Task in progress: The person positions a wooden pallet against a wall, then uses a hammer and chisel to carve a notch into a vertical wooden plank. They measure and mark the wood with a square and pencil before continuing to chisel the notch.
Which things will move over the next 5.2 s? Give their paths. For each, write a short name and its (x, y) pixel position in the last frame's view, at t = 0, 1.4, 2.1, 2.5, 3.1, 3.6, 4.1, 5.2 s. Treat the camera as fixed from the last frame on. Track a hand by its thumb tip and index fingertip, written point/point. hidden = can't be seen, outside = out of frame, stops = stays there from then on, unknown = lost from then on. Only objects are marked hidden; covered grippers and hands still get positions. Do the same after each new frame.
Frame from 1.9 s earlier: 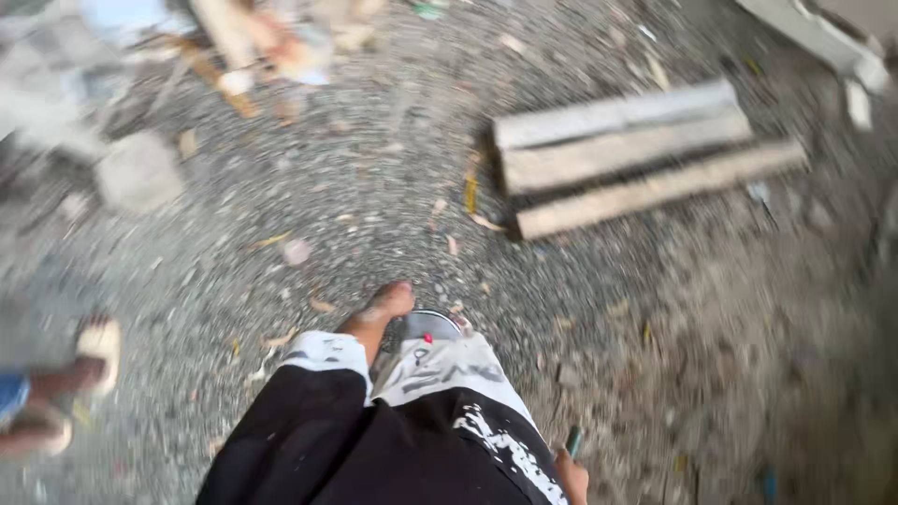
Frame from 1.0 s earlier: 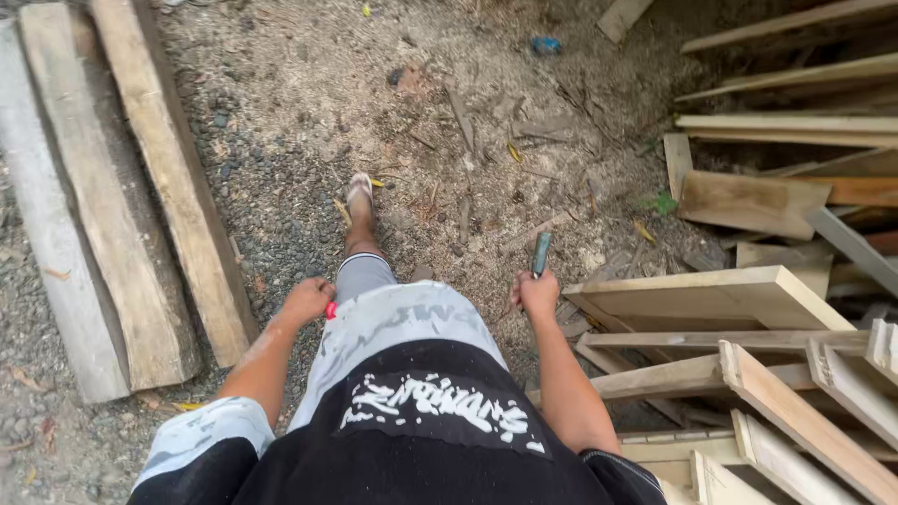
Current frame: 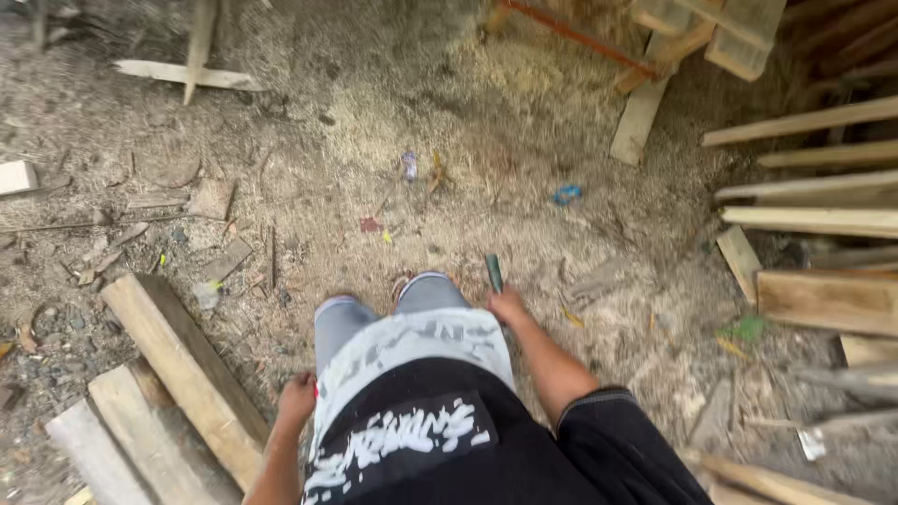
green-handled chisel: (495, 278) (794, 13) outside outside outside outside (870, 96) (891, 49)
left hand: (333, 360)/(332, 364) outside outside outside outside outside outside outside
right hand: (472, 283)/(475, 282) outside outside outside outside (888, 32)/(886, 48) (848, 91)/(853, 99) (863, 44)/(863, 55)

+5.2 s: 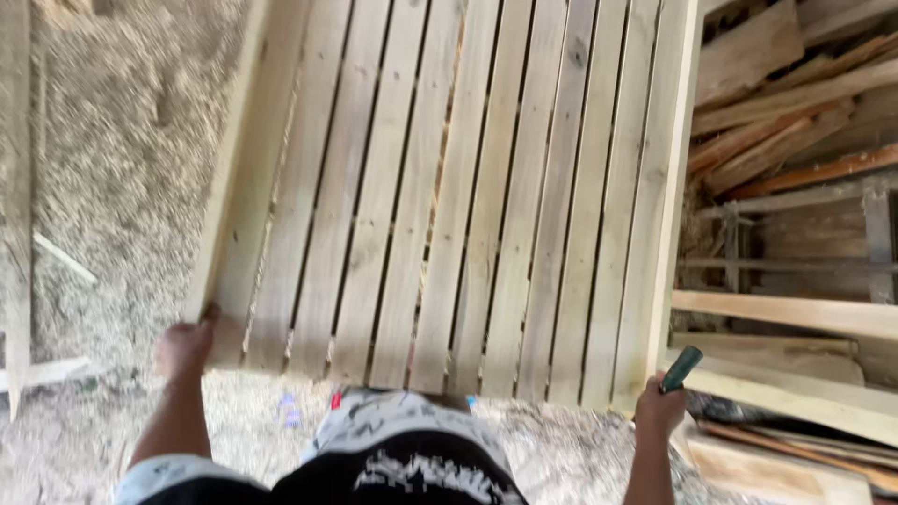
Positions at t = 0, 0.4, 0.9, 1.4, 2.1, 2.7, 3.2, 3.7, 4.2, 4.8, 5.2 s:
green-handled chisel: (678, 373) (548, 459) (634, 465) (665, 400) (678, 369) (670, 366) (642, 335) (340, 199) (268, 169) outside outside
slatted wooden pallet: (456, 196) (451, 208) (450, 206) (445, 208) (443, 163) (439, 199) (474, 176) (554, 12) stops
left hand: (228, 288)/(205, 323) (232, 294)/(210, 316) (234, 308)/(208, 334) (230, 307)/(204, 340) (224, 263)/(203, 300) (227, 260)/(198, 290) (215, 283)/(215, 280) (194, 326)/(202, 313) outside outside outside
right hand: (649, 365)/(655, 368) (540, 428)/(534, 426) (623, 434)/(639, 436) (647, 384)/(664, 391) (653, 360)/(671, 366) (648, 351)/(658, 353) (615, 334)/(623, 323) (321, 208)/(328, 215) (255, 184)/(258, 200) outside outside

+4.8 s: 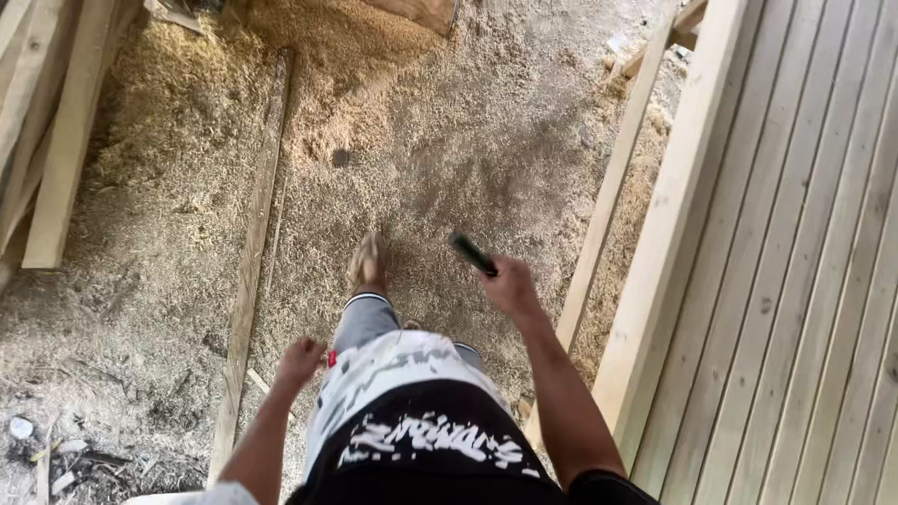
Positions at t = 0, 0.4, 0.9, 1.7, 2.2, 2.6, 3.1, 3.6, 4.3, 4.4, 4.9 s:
green-handled chisel: (477, 258) (535, 267) (556, 113) (604, 36) outside outside outside outside outside outside outside
left hand: (340, 319)/(337, 334) (353, 61)/(345, 80) outside outside outside unknown
right hand: (475, 262)/(478, 258) (517, 263)/(518, 276) (544, 112)/(546, 124) (592, 30)/(583, 47) outside outside outside outside outside outside outside

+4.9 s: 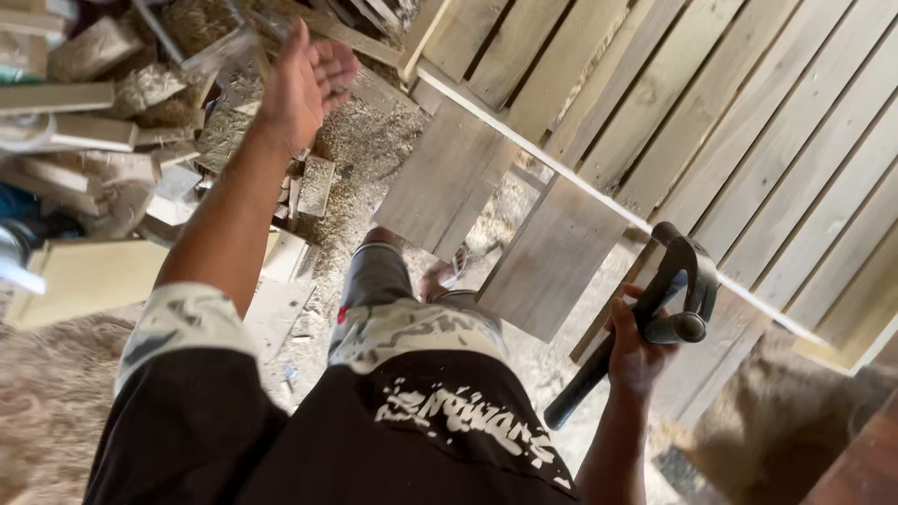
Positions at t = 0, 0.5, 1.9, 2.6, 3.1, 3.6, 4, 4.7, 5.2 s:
green-handled chisel: (668, 330) (611, 345) (570, 258) (536, 265) (500, 209) (497, 99) outside outside outside
black claw hammer: (631, 325) (578, 315) (582, 225) (564, 249) (532, 208) (498, 262) (557, 249) (652, 168) (652, 168)
left hand: (293, 23)/(341, 49) (432, 25)/(461, 66) (531, 313)/(550, 268) (542, 277)/(538, 257) (502, 230)/(516, 190) (485, 164)/(502, 135) outside (330, 8)/(349, 22) outside
right hand: (617, 302)/(627, 289) (563, 319)/(574, 316) (565, 251)/(565, 258) (535, 267)/(551, 267) (503, 241)/(524, 245) (481, 276)/(491, 282) (544, 255)/(553, 266) (448, 127)/(446, 126) (332, 29)/(340, 9)

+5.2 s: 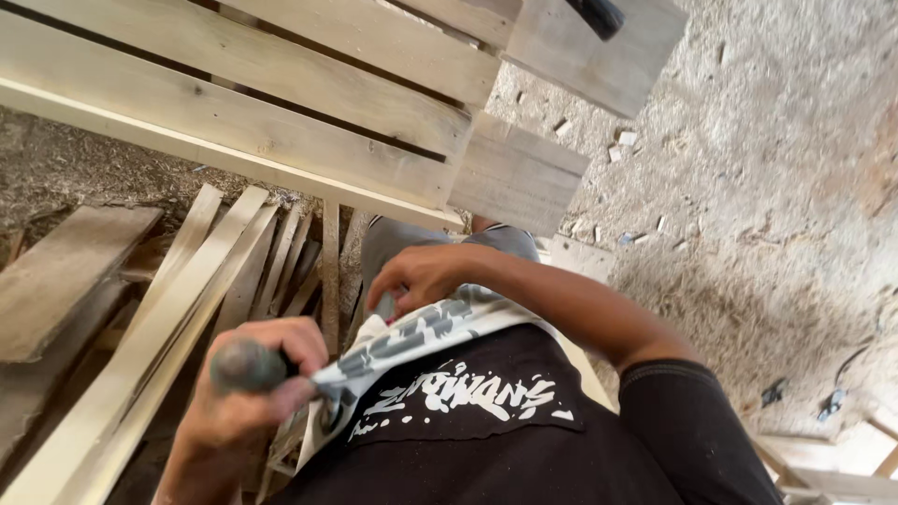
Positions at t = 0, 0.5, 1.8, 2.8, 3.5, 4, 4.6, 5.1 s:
green-handled chisel: (253, 368) (270, 207) (322, 101) (323, 104) outside stops
yellow pencil: hidden hidden (517, 174) (536, 174) (550, 127) (393, 89) (342, 69) (378, 110)
metal try square: (568, 449) (568, 449) (568, 449) (568, 449) (568, 449) (568, 449) (551, 443) (565, 460)
left hand: (309, 389)/(317, 380) (299, 215)/(287, 230) (358, 129)/(310, 112) (358, 127)/(312, 107) (289, 56)/(289, 23) (416, 269)/(417, 281) (549, 429)/(570, 440) (578, 424)/(590, 445)
right hand: (400, 310)/(378, 304) (379, 308)/(376, 303) (486, 165)/(484, 155) (503, 163)/(496, 164) (513, 123)/(513, 130) (384, 115)/(402, 100) (350, 100)/(363, 82) (382, 133)/(403, 121)

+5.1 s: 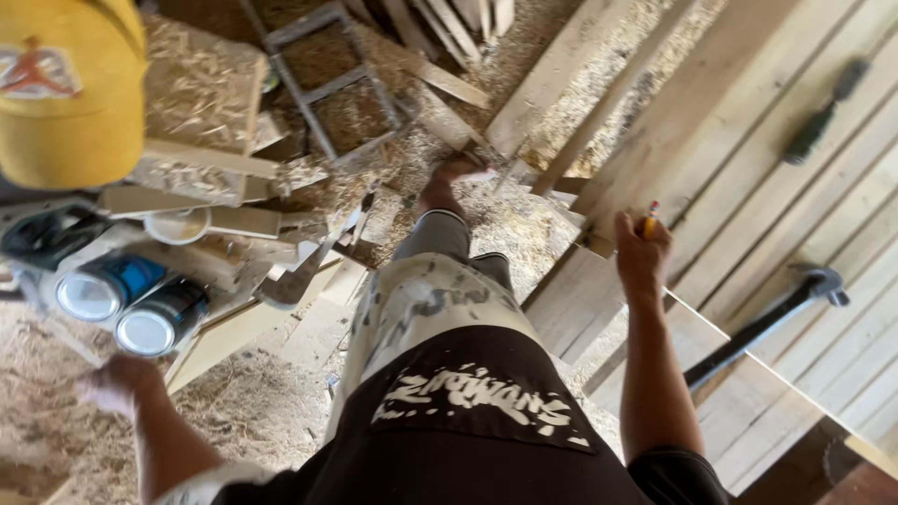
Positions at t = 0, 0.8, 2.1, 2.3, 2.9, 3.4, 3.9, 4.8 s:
yellow pencil: (650, 220) (663, 422) (504, 362) (506, 358) (525, 351) (533, 333) (585, 289) (586, 279)
metal try square: (63, 334) (795, 367) (724, 311) (710, 308) stops
left hand: (136, 354)/(91, 372) (608, 238)/(618, 224) (609, 222)/(614, 232) (593, 223)/(599, 229) (591, 225)/(595, 231) (591, 227)/(594, 231) (587, 230)/(602, 256) (590, 234)/(601, 259)
right hand: (624, 214)/(630, 237) (655, 402)/(605, 354) (520, 338)/(515, 320) (523, 333)/(517, 316) (540, 334)/(533, 311) (556, 322)/(552, 306) (597, 281)/(605, 288) (597, 272)/(611, 282)

